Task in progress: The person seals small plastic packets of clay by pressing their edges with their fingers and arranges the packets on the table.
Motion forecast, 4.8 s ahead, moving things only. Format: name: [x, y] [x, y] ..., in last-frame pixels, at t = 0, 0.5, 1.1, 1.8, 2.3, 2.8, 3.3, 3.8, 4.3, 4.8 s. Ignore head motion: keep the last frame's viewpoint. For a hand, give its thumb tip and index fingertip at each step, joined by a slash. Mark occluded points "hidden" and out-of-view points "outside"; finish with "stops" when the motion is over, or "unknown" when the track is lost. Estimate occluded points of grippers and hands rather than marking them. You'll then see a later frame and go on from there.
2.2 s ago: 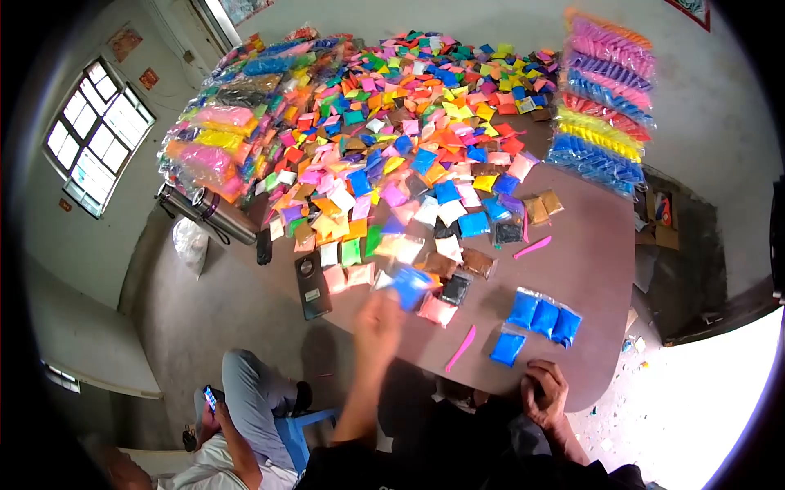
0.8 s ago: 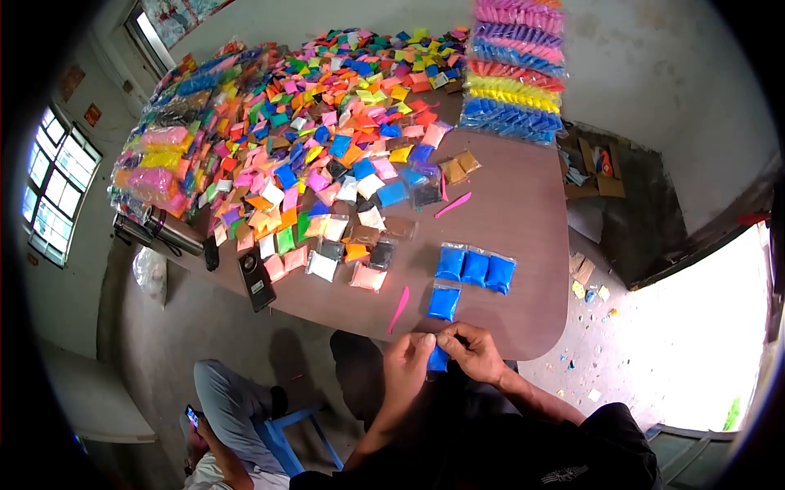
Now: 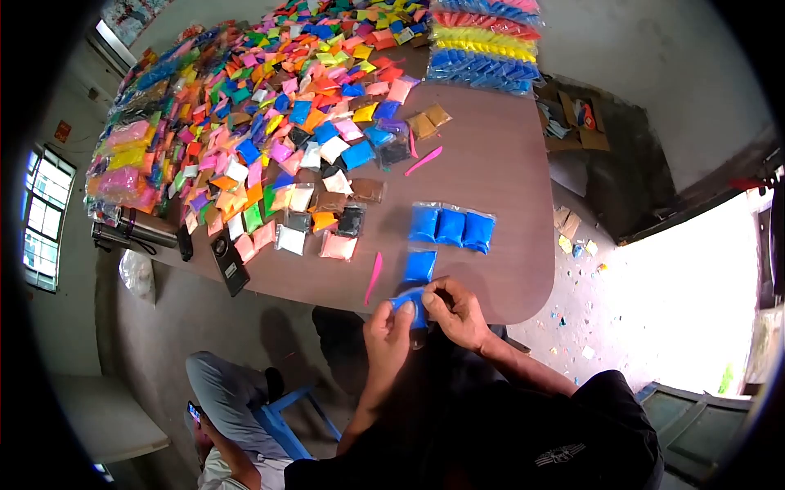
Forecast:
blue clay packet: [411, 307] [434, 288] [428, 308] [421, 297] [423, 291] [425, 293] [425, 304] [424, 306] [423, 299] [423, 293]
left hand: [410, 304]/[407, 316] [424, 305]/[409, 285] [411, 298]/[411, 296] [417, 301]/[413, 295] stops

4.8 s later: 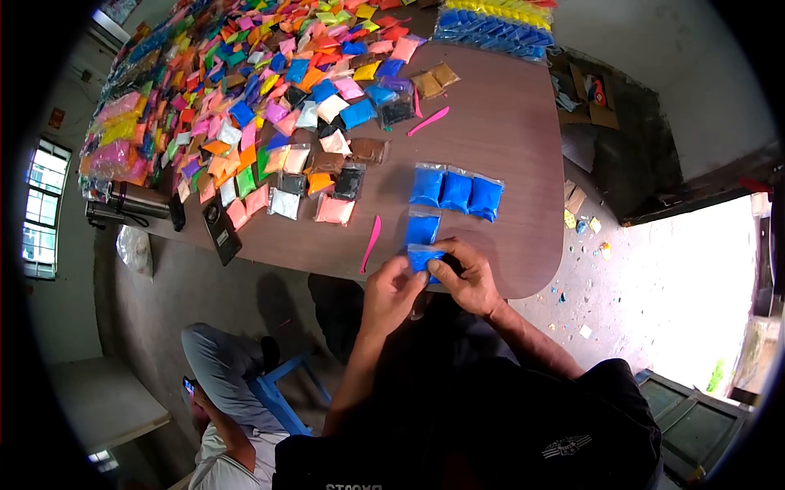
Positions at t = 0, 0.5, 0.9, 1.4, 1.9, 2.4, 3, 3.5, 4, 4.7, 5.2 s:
blue clay packet: [424, 262] [426, 254] [424, 263] [424, 273] [424, 278] [421, 265] [426, 230] stops
blue clay packet: [254, 88] [254, 88] [254, 88] [254, 88] [254, 88] [254, 88] [254, 88] [254, 88] [254, 88] [245, 82] [420, 260]
left hand: [425, 274]/[420, 263] [424, 274]/[419, 267] [421, 273]/[417, 267] [419, 273]/[416, 272] [414, 267]/[416, 262] [414, 272]/[412, 266] [419, 235]/[408, 226] [372, 229]/[367, 228] [265, 135]/[257, 129] [233, 84]/[236, 95] [407, 259]/[399, 263]
right hand: [434, 266]/[430, 249] [433, 264]/[431, 246] [432, 270]/[429, 253] [432, 269]/[428, 260] [429, 269]/[427, 260] [428, 268]/[426, 255] [446, 258]/[448, 239] [454, 264]/[453, 252] [452, 261]/[451, 248] [450, 262]/[448, 251] [457, 269]/[453, 252]

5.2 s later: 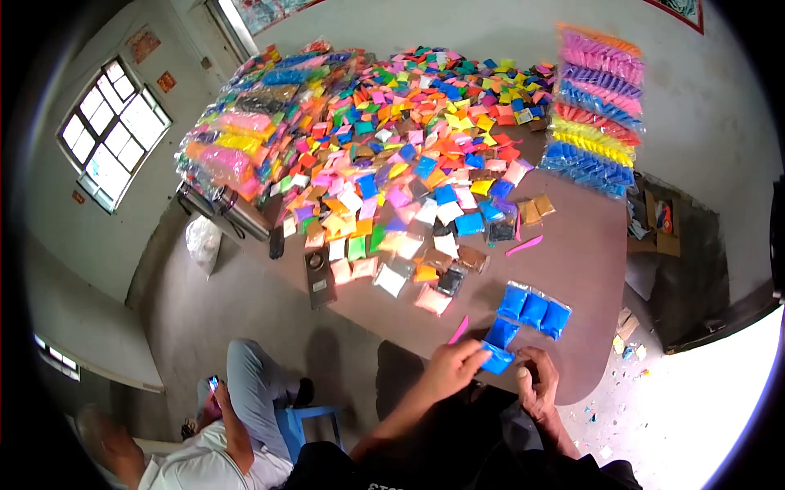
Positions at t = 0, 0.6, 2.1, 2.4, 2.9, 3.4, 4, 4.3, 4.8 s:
blue clay packet: [495, 358] [482, 393] [484, 370] [485, 371] [483, 379] [486, 383] [481, 379] [476, 379] [481, 383]
left hand: [489, 355]/[480, 356] [484, 382]/[476, 379] [485, 384]/[485, 380] [482, 377]/[484, 367] [480, 371]/[480, 370] [483, 375]/[485, 372] [478, 376]/[479, 369] [479, 373]/[477, 369] [475, 375]/[473, 373]
right hand: [522, 370]/[522, 356] [485, 395]/[485, 384] [493, 376]/[493, 362] [492, 376]/[492, 365] [490, 378]/[489, 370] [493, 377]/[492, 370] [486, 383]/[485, 370] [484, 386]/[485, 373] [482, 387]/[483, 378]

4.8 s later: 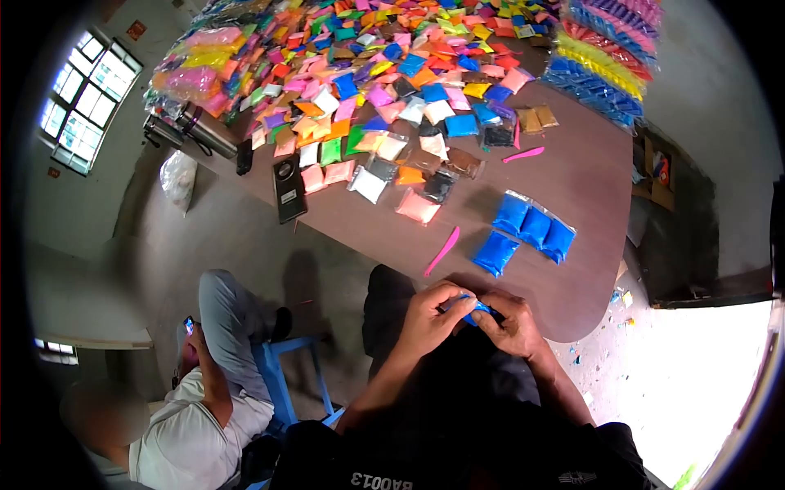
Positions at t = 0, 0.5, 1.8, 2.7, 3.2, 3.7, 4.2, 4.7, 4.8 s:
left hand: [469, 299]/[467, 296] [464, 299]/[463, 299] [470, 315]/[468, 309] [476, 323]/[467, 319] [471, 321]/[470, 317] [471, 319]/[471, 314] [468, 313]/[470, 307] stops

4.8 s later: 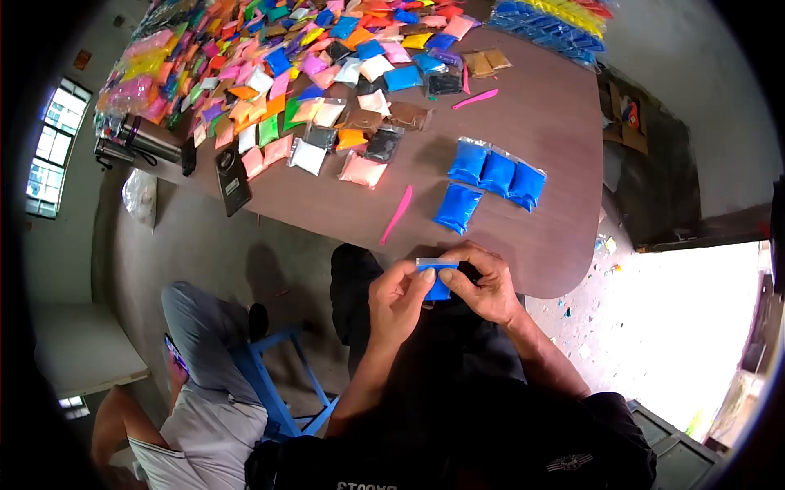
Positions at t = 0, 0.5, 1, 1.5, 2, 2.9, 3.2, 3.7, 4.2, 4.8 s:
blue clay packet: [437, 278] [446, 285] [491, 235] [492, 222] stops
blue clay packet: [278, 62] [278, 62] [278, 62] [278, 62] [278, 62] [271, 68] [347, 180] [397, 306] [388, 314] [398, 313]
left hand: [430, 274]/[430, 269] [438, 270]/[438, 267] [418, 261]/[416, 260] [385, 229]/[377, 228] [308, 96]/[303, 95] [272, 68]/[265, 53] [343, 180]/[332, 166] [399, 332]/[378, 294] [377, 337]/[368, 324] [380, 324]/[382, 318]
right hand: [446, 271]/[443, 264] [458, 272]/[457, 265] [510, 248]/[527, 222] [498, 246]/[502, 227] [509, 242]/[515, 233] [519, 238]/[522, 244] [482, 271]/[484, 254] [406, 321]/[402, 299] [399, 324]/[388, 314] [400, 323]/[398, 308]

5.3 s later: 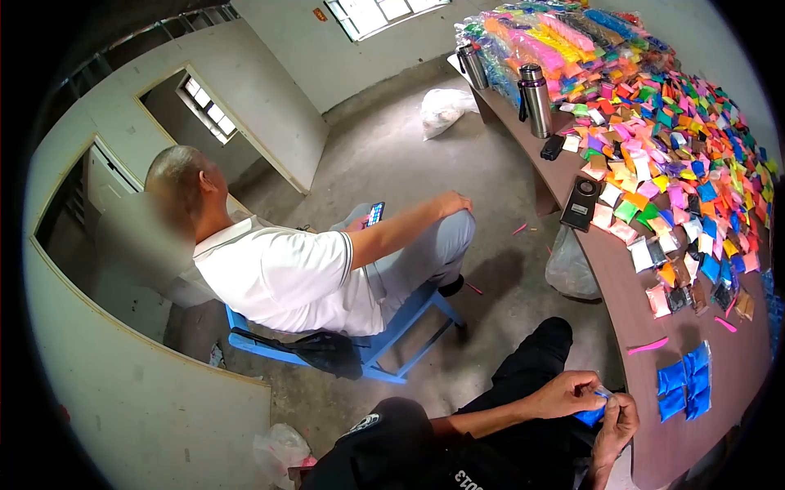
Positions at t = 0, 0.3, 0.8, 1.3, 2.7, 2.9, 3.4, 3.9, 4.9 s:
blue clay packet: [595, 409] [599, 411] [604, 406] [609, 404] [607, 409] [602, 409] [596, 412] [613, 409] [626, 391]
left hand: [600, 400]/[590, 398] [604, 404]/[590, 403] [606, 407]/[592, 406] [605, 414]/[595, 414] [606, 409]/[594, 410] [605, 402]/[592, 405] [601, 400]/[595, 403] [612, 406]/[604, 410] [614, 401]/[614, 397]
right hand: [614, 399]/[609, 404] [620, 400]/[612, 404] [625, 399]/[614, 408] [631, 399]/[616, 410] [623, 405]/[613, 410] [618, 405]/[613, 404] [609, 406]/[610, 398] [619, 408]/[623, 398] [631, 395]/[633, 385]

